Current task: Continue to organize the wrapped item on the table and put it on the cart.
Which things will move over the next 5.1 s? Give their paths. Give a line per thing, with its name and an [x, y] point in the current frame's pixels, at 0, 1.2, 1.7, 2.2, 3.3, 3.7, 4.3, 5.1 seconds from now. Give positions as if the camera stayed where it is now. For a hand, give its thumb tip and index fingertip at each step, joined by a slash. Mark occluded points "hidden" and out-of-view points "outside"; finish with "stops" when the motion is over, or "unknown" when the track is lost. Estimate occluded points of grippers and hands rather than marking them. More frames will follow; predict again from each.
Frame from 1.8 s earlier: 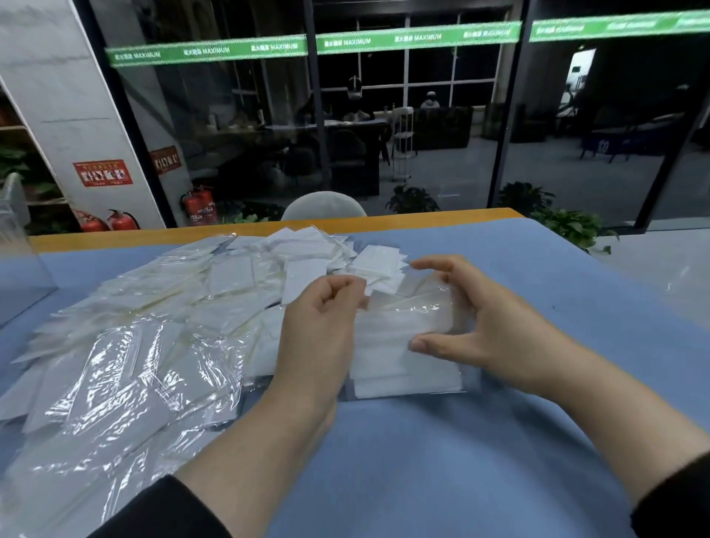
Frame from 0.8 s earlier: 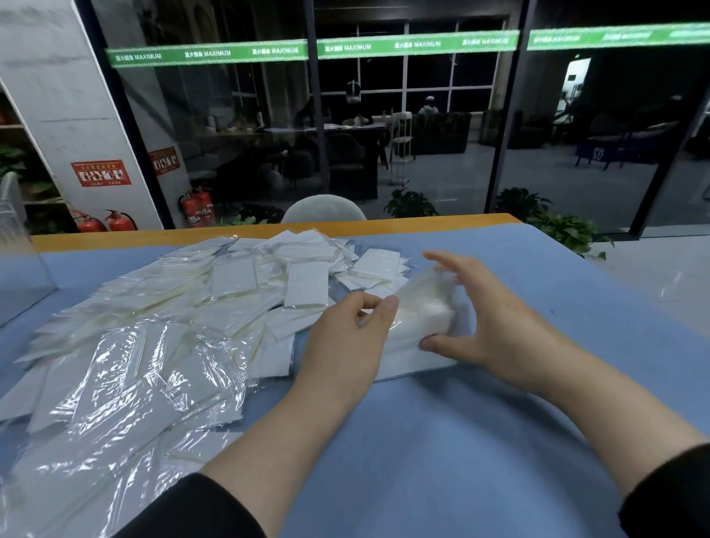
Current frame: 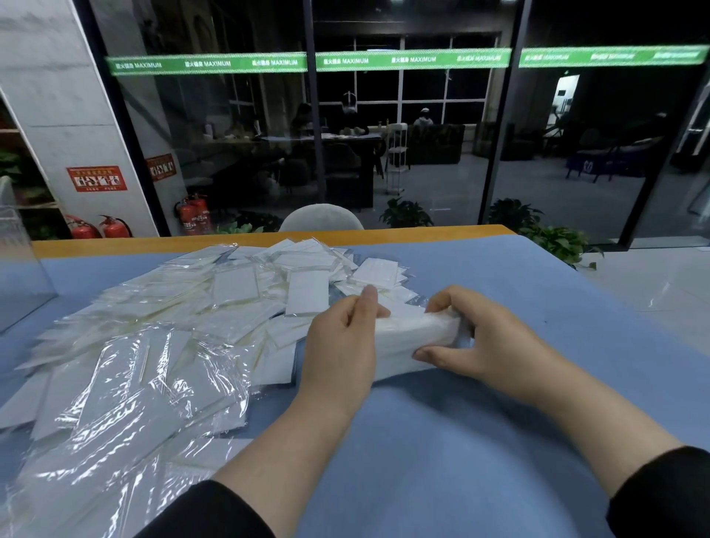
stack of plastic-wrapped white napkins: [410, 342] [451, 361] hidden hidden outside outside outside outside
left hand: [369, 287]/[387, 318] [431, 378]/[432, 322] unknown
right hand: [417, 354]/[428, 318] [481, 378]/[478, 358] unknown

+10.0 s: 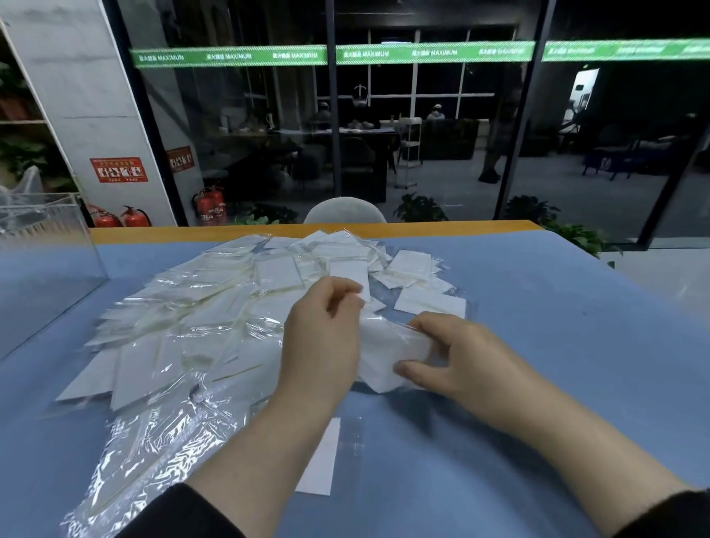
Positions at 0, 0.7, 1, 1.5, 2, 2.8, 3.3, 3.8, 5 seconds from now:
stack of plastic-wrapped white napkins: [390, 353] [396, 338] [377, 301] [323, 269] [326, 269] [398, 333] [413, 334] [412, 334] [358, 288]
left hand: [348, 295]/[365, 295] [380, 288]/[379, 288] [353, 317]/[357, 313] [315, 288]/[310, 268] [323, 290]/[313, 265] [386, 332]/[380, 269] [398, 344]/[401, 304] [401, 340]/[401, 291] [342, 303]/[342, 291]
right hand: [397, 362]/[414, 356] [417, 341]/[413, 327] [418, 285]/[415, 266] [381, 282]/[399, 258] [426, 249]/[423, 253] [430, 318]/[409, 296] [473, 274]/[454, 305] [429, 330]/[414, 292] [414, 289]/[432, 281]

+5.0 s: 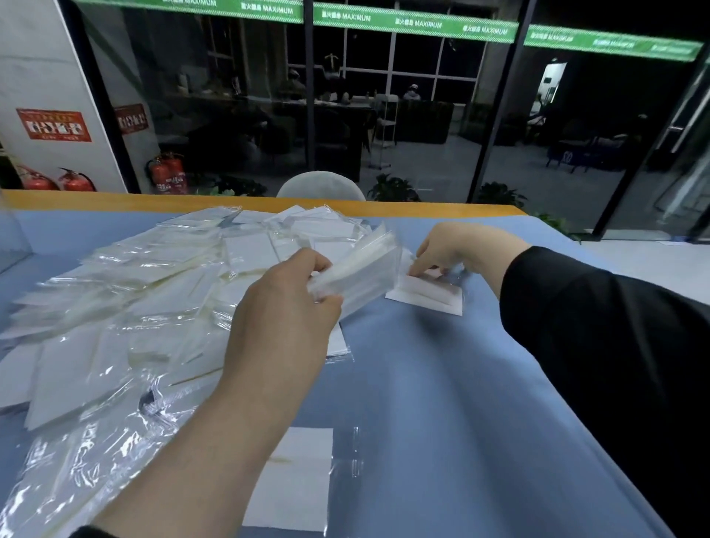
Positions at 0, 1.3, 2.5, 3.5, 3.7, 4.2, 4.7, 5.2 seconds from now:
stack of plastic-wrapped white napkins: [357, 273] [333, 236] [408, 333] [14, 291] outside outside outside outside
single plastic-wrapped white napkin: [291, 477] [291, 477] [291, 477] [291, 477] [291, 477] [278, 520] outside outside
left hand: [335, 290]/[336, 275] [317, 263]/[309, 241] [376, 289]/[386, 314] outside outside outside outside outside
right hand: [405, 274]/[423, 265] [420, 286]/[443, 283] [418, 344]/[413, 310] outside/[240, 441] outside/[243, 432] outside/[225, 430] [183, 487]/[219, 515] [27, 492]/[129, 500]

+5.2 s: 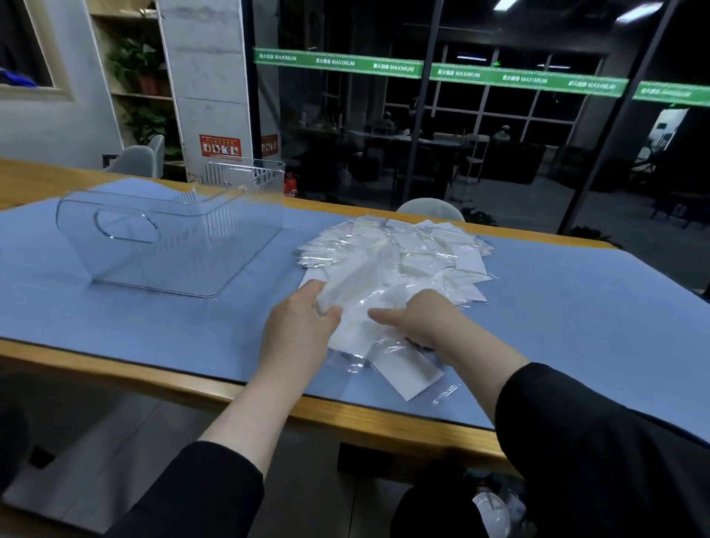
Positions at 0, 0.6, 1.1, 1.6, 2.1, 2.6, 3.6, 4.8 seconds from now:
stack of plastic-wrapped white napkins: [353, 280] [330, 268] [377, 305] [381, 310] [385, 308] [373, 305] [325, 312] [399, 295]
single plastic-wrapped white napkin: [404, 368] [404, 368] [404, 368] [404, 368] [404, 368] [404, 368] [392, 359] [486, 323]
left hand: [336, 302]/[334, 293] [323, 292]/[311, 276] [373, 296]/[362, 276] [363, 255]/[361, 293] [352, 282]/[361, 283] [358, 322]/[360, 288] [305, 317]/[297, 279] [376, 303]/[373, 277]
right hand: [369, 311]/[404, 326] [448, 268]/[457, 281] [413, 303]/[417, 299] [385, 328]/[377, 281] [398, 315]/[421, 258] [400, 307]/[415, 260] [408, 372]/[420, 352] [512, 315]/[513, 317]

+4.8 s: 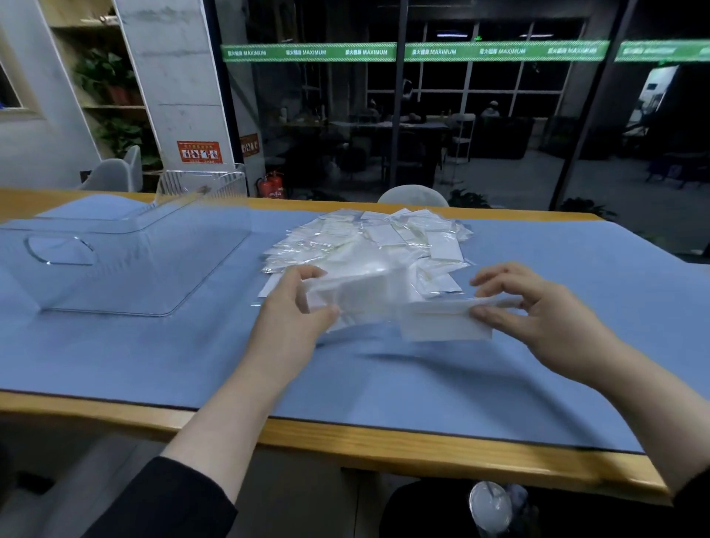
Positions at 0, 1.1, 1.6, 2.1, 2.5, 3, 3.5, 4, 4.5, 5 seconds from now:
stack of plastic-wrapped white napkins: [357, 297] [405, 324] [339, 257] [246, 237] [251, 238] [275, 233] [540, 281] [593, 329] [579, 339] [588, 339]
left hand: [333, 308]/[327, 280] [399, 337]/[387, 299] [323, 276]/[322, 257] [238, 246]/[232, 244] [242, 246]/[234, 244] [270, 249]/[263, 237] [529, 301]/[524, 260] [581, 268]/[556, 270] [528, 294]/[542, 290] [544, 274]/[563, 296]
right hand: [473, 310]/[475, 311] [413, 337]/[417, 321] [342, 266]/[351, 251] [304, 250]/[324, 217] [333, 238]/[335, 243] [414, 203]/[406, 218] [598, 274]/[582, 266] [600, 358]/[616, 313] [594, 349]/[610, 307] [596, 342]/[606, 303]

